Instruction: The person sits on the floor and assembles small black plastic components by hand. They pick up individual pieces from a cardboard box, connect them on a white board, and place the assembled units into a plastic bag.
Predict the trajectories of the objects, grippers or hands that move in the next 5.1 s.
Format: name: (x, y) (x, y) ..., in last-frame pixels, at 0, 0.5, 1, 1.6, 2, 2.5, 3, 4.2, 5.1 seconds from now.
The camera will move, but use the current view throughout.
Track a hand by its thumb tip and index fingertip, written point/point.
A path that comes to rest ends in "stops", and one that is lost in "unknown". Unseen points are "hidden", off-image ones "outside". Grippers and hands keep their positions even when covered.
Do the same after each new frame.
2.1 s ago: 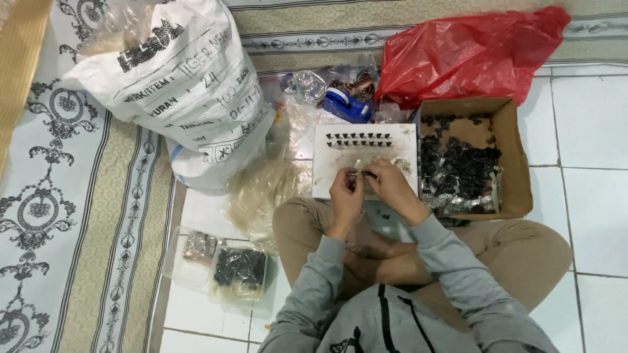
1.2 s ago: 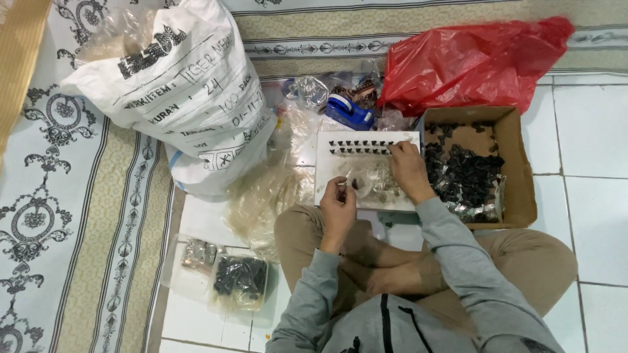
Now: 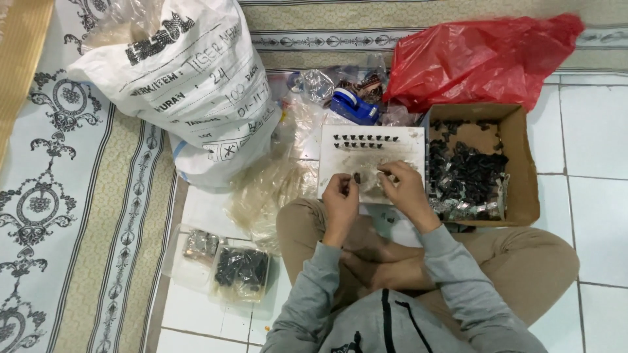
small clear plastic bag: (364, 180) (358, 181) (357, 180) (354, 186) (354, 182) (349, 182) (352, 180) (341, 186) (341, 188)
pair of black plastic clips: (375, 146) (375, 146) (372, 144) (352, 180) hidden hidden hidden hidden hidden
pair of black plastic clips: (341, 145) (341, 145) (341, 145) (341, 145) (341, 145) (341, 145) (341, 145) (339, 146) (336, 179)
left hand: (350, 181)/(351, 179) (344, 186)/(344, 183) (341, 184)/(343, 182) (348, 182)/(349, 180) (335, 184)/(336, 182) (335, 189)/(334, 186) (335, 184)/(336, 182) (322, 190)/(324, 188) (328, 182)/(330, 180)
right hand: (380, 174)/(377, 167) (379, 153)/(378, 145) (373, 148)/(373, 147) (355, 181)/(351, 175) (371, 162)/(371, 156) (357, 147)/(357, 142) (356, 158)/(358, 153) (341, 147)/(337, 140) (341, 182)/(337, 178)

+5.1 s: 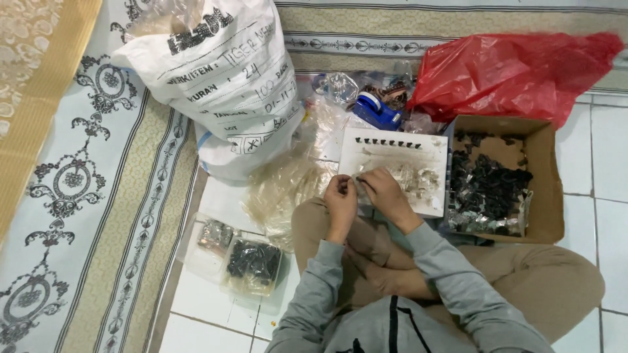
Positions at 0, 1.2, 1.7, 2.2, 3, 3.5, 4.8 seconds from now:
small clear plastic bag: (360, 188) (380, 184) (378, 189) (375, 181) (370, 181) (367, 187) (367, 189)
pair of black plastic clips: (414, 146) (413, 145) (382, 183) hidden hidden hidden hidden
pair of black plastic clips: (397, 143) (397, 143) (397, 143) (397, 143) (388, 156) (366, 179) hidden
pair of black plastic clips: (380, 141) (380, 141) (380, 141) (380, 141) (380, 141) (380, 141) (368, 178)
left hand: (348, 182)/(350, 180) (362, 184)/(364, 183) (369, 182)/(371, 179) (357, 183)/(357, 181) stops
right hand: (361, 182)/(358, 178) (409, 147)/(408, 142) (382, 185)/(375, 178) (406, 175)/(405, 168) (381, 160)/(381, 151) (372, 182)/(363, 173) (369, 179)/(362, 174)

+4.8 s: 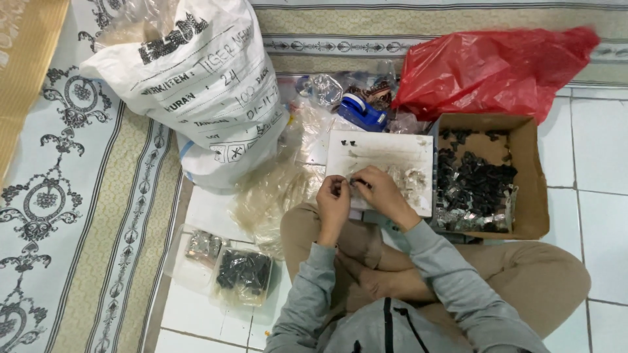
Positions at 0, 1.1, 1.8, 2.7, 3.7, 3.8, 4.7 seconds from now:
small clear plastic bag: (355, 191) (352, 189) (356, 191) (356, 194) (384, 151) (376, 147) (381, 175)
pair of black plastic clips: (348, 143) (348, 145) (354, 157) (354, 188) hidden hidden hidden
left hand: (344, 183)/(345, 182) (335, 187)/(336, 186) (337, 190)/(339, 189) (345, 189)/(346, 187) (370, 158)/(378, 151) (374, 168)/(382, 157) (377, 177)/(380, 158)
right hand: (357, 182)/(350, 176) (346, 143)/(343, 140) (352, 158)/(351, 157) (357, 188)/(355, 184) (388, 148)/(386, 129) (391, 156)/(387, 135) (397, 204)/(400, 202)

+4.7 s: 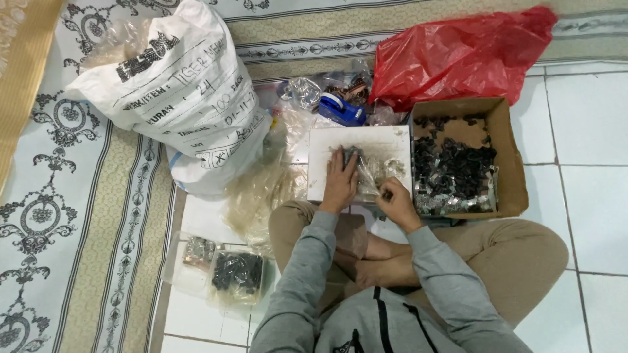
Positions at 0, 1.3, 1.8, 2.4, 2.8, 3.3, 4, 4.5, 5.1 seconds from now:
left hand: (356, 172)/(357, 152) (362, 163)/(350, 158) (345, 162)/(336, 143) (352, 154)/(345, 132) (347, 159)/(344, 139) (374, 175)/(369, 150) (361, 197)/(365, 196) (365, 204)/(367, 186) (369, 204)/(367, 201)
right hand: (379, 196)/(382, 194) (390, 192)/(376, 183) (391, 194)/(376, 179) (387, 190)/(376, 180) (386, 192)/(376, 181) (383, 192)/(376, 181) (384, 195)/(375, 182) stops

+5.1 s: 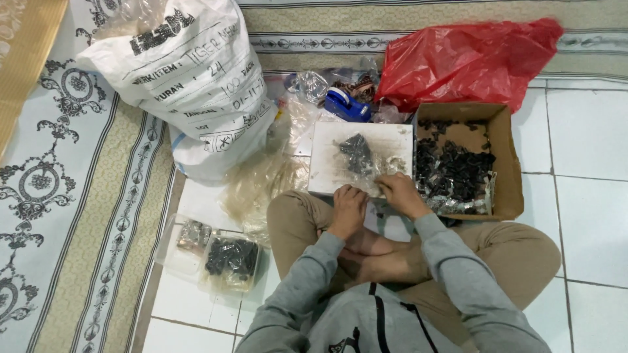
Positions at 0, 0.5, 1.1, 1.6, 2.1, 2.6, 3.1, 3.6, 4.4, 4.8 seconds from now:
left hand: (368, 198)/(367, 196) (367, 199)/(362, 185) (353, 170)/(353, 171) (377, 184)/(368, 167) (376, 185)/(369, 168) (374, 183)/(367, 165) (376, 184)/(367, 166) (377, 184)/(368, 167) (373, 190)/(367, 174) (365, 175)/(364, 170)
right hand: (380, 184)/(374, 183) (376, 190)/(377, 179) (373, 164)/(374, 165) (378, 142)/(379, 139) (360, 110)/(361, 109) (365, 106)/(367, 109) (371, 117)/(376, 108) (382, 142)/(382, 138) (365, 163)/(373, 157) (390, 162)/(393, 157)

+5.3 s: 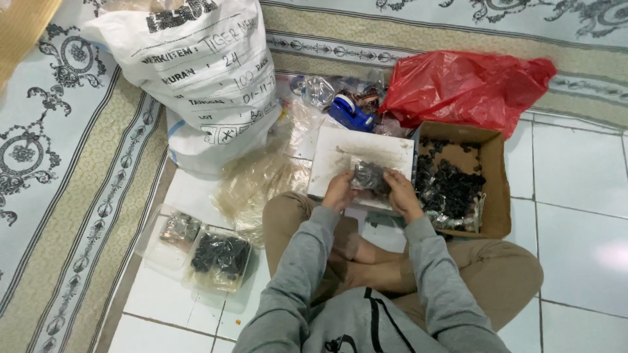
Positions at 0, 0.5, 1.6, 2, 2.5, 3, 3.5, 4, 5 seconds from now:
small clear plastic bag: (369, 177) (373, 184) (378, 180) (337, 198) (223, 267) (228, 267) (228, 252) (224, 265) (224, 265)
left hand: (359, 170)/(363, 167) (355, 186)/(343, 170) (358, 186)/(356, 182) (309, 216)/(294, 201) (197, 296)/(175, 292) (230, 287)/(207, 273) (258, 255)/(233, 242) (417, 223)/(419, 214) (434, 208)/(435, 202)
right hand: (383, 173)/(386, 170) (388, 178)/(402, 161) (392, 179)/(397, 175) (346, 185)/(348, 183) (217, 256)/(216, 250) (220, 291)/(208, 263) (262, 248)/(261, 231) (462, 207)/(466, 198) (455, 205)/(448, 205)

